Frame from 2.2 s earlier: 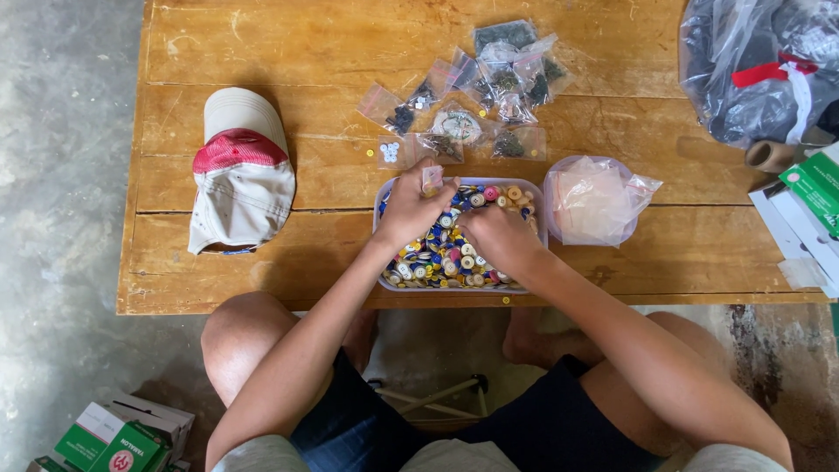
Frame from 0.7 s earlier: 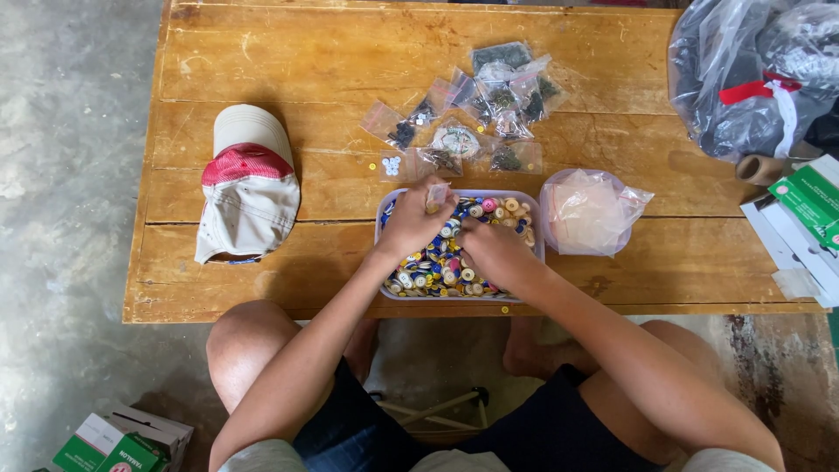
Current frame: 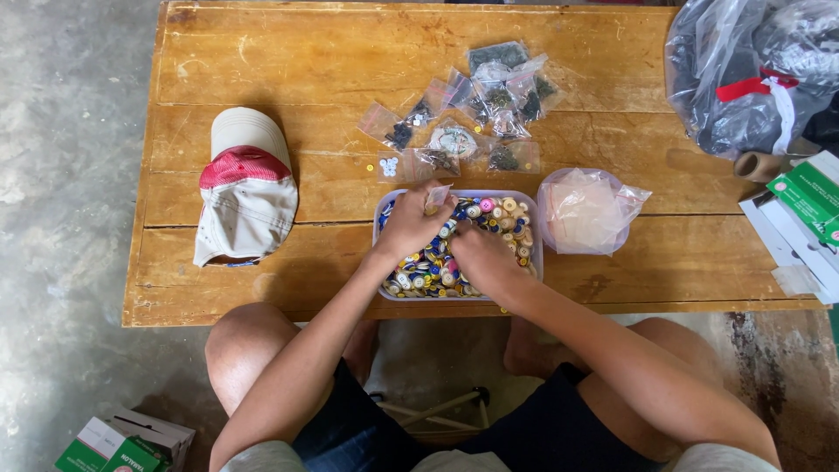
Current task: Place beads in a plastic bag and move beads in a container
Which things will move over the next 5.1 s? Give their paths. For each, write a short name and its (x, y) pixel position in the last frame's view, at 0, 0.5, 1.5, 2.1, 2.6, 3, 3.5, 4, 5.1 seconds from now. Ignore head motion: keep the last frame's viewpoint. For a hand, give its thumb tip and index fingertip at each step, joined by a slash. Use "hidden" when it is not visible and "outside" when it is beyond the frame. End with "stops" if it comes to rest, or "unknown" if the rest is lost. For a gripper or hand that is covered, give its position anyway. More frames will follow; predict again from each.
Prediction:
small zip bag of yellow buttons: (437, 198) (447, 206) (443, 198) (453, 205) (455, 208) (459, 204) (435, 182) (439, 190) (451, 201)
left hand: (451, 201)/(452, 199) (466, 208)/(471, 209) (471, 195)/(464, 180) (482, 220)/(477, 192) (478, 224)/(471, 183) (478, 217)/(478, 207) (460, 183)/(448, 176) (446, 173)/(451, 178) (463, 190)/(465, 193)
right hand: (460, 257)/(457, 252) (472, 221)/(464, 212) (485, 196)/(475, 183) (485, 196)/(481, 180) (471, 218)/(460, 179) (487, 197)/(481, 168) (497, 237)/(490, 223) (486, 225)/(484, 225) (483, 222)/(484, 224)

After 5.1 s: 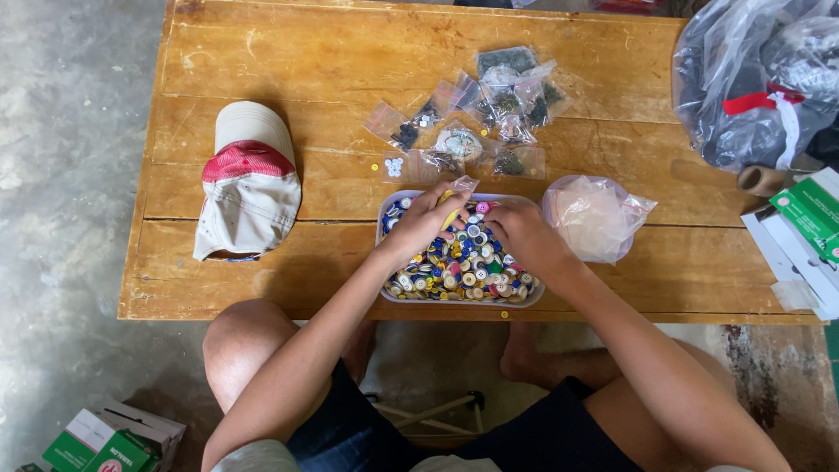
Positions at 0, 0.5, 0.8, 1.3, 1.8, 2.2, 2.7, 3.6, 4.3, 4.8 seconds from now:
small zip bag of yellow buttons: (455, 201) (461, 205) (460, 213) (466, 216) (450, 202) (452, 192) (450, 187) (458, 207) (462, 205) (458, 197)
left hand: (468, 191)/(469, 193) (470, 190)/(473, 195) (483, 205)/(468, 196) (496, 224)/(495, 210) (464, 181)/(468, 198) (466, 195)/(457, 176) (459, 182)/(459, 170) (476, 222)/(471, 205) (476, 213)/(476, 206) (480, 204)/(483, 198)
right hand: (485, 224)/(487, 225) (495, 218)/(487, 208) (507, 199)/(505, 186) (494, 205)/(488, 193) (501, 208)/(488, 200) (522, 242)/(513, 241) (510, 245)/(500, 238) (502, 245)/(503, 244) (492, 223)/(489, 214) (493, 222)/(489, 210)

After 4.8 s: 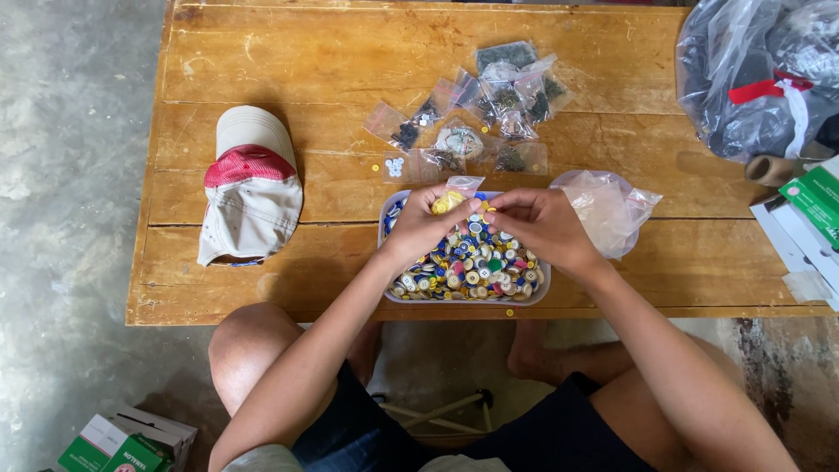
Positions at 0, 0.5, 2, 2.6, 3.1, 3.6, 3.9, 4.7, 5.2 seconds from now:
small zip bag of yellow buttons: (455, 197) (471, 195) (436, 191) (444, 190) (446, 179) (457, 180) (456, 174) (452, 187) (430, 190)
left hand: (477, 204)/(481, 197) (474, 188)/(486, 186) (441, 163)/(442, 161) (435, 169)/(438, 165) (467, 192)/(450, 151) (473, 199)/(460, 165) (468, 194)/(455, 165) (463, 197)/(453, 178) (444, 174)/(436, 179)
right hand: (491, 221)/(487, 209) (506, 202)/(505, 191) (485, 257)/(491, 235) (449, 282)/(423, 270) (484, 239)/(477, 232) (468, 257)/(458, 257) (463, 273)/(451, 265) (465, 246)/(454, 241) (462, 257)/(470, 254)

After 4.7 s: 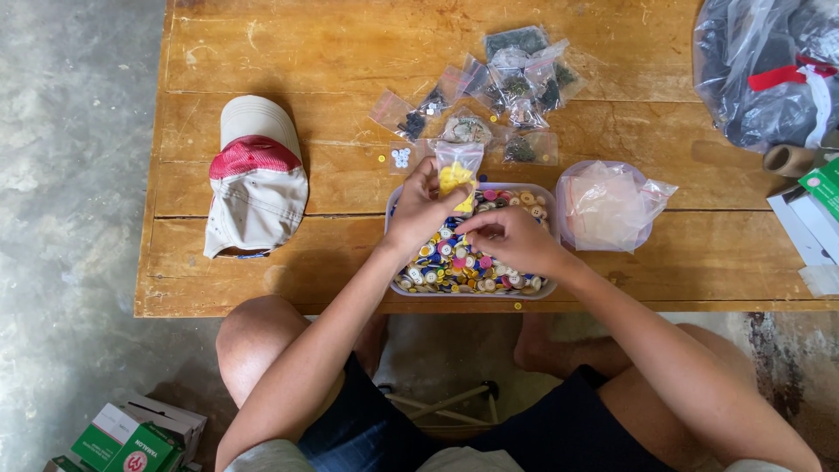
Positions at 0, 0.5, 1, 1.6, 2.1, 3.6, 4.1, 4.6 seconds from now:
small zip bag of yellow buttons: (458, 177) (436, 180) (453, 171) (466, 233) (467, 235) (481, 208) (481, 221) (483, 213)
left hand: (469, 187)/(459, 168) (450, 164)/(441, 169) (467, 184)/(449, 156) (447, 245)/(457, 234) (449, 240)/(459, 232) (480, 219)/(485, 198) (484, 218)/(483, 209) (497, 209)/(499, 191)
right hand: (471, 238)/(460, 233) (468, 248)/(476, 246) (473, 239)/(471, 235) (494, 209)/(495, 205) (526, 189)/(515, 202) (526, 198)/(505, 177) (513, 203)/(502, 180) (498, 198)/(494, 183)

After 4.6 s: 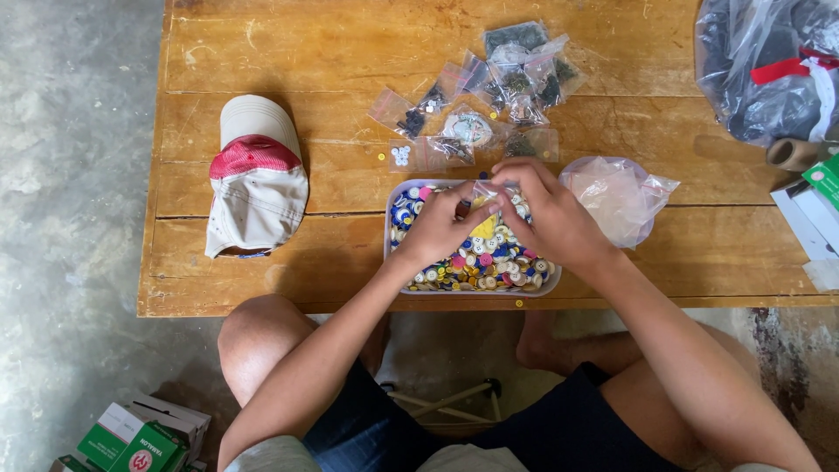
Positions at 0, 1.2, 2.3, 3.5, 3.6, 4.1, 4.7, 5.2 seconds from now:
small zip bag of yellow buttons: (484, 211) (491, 179) (490, 187) (474, 188) (476, 190) (476, 181) (435, 169) (441, 174)
left hand: (498, 207)/(499, 189) (495, 193)/(490, 182) (474, 169)/(479, 164) (463, 164)/(481, 170) (471, 170)/(482, 167) (469, 167)/(485, 174) (437, 150)/(435, 147) (440, 149)/(449, 148)
right hand: (499, 195)/(495, 181) (511, 180)/(507, 173) (504, 174)/(501, 169) (502, 183)/(498, 166) (503, 182)/(499, 171) (534, 159)/(520, 152) (469, 236)/(465, 225) (460, 246)/(453, 234)

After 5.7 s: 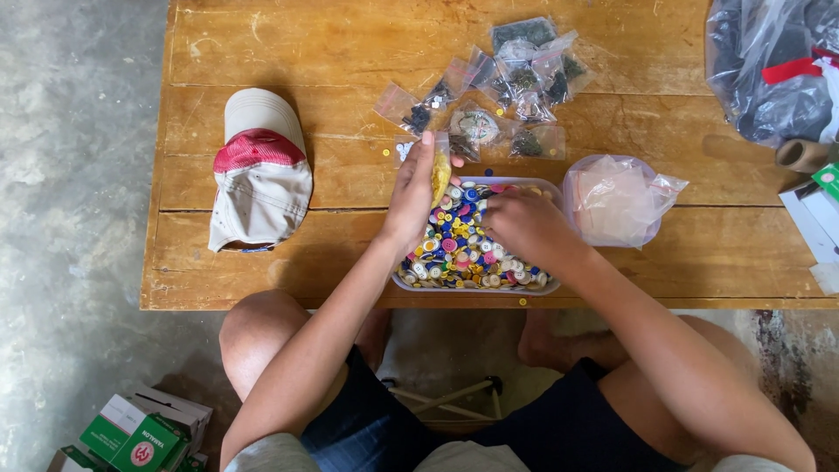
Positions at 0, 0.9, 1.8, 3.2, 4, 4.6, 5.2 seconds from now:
small zip bag of yellow buttons: (440, 169) (452, 169) (448, 174) (462, 182) (461, 179) (466, 189) (484, 208)
left hand: (426, 134)/(451, 144) (457, 150)/(469, 164) (453, 154)/(464, 165) (485, 192)/(484, 160) (486, 190)/(479, 149) (494, 201)/(491, 161) (474, 208)/(497, 184)
right hand: (494, 234)/(492, 224) (458, 227)/(452, 215) (453, 240)/(451, 238) (482, 203)/(478, 191) (483, 204)/(479, 190) (496, 185)/(489, 180) (505, 178)/(495, 181)

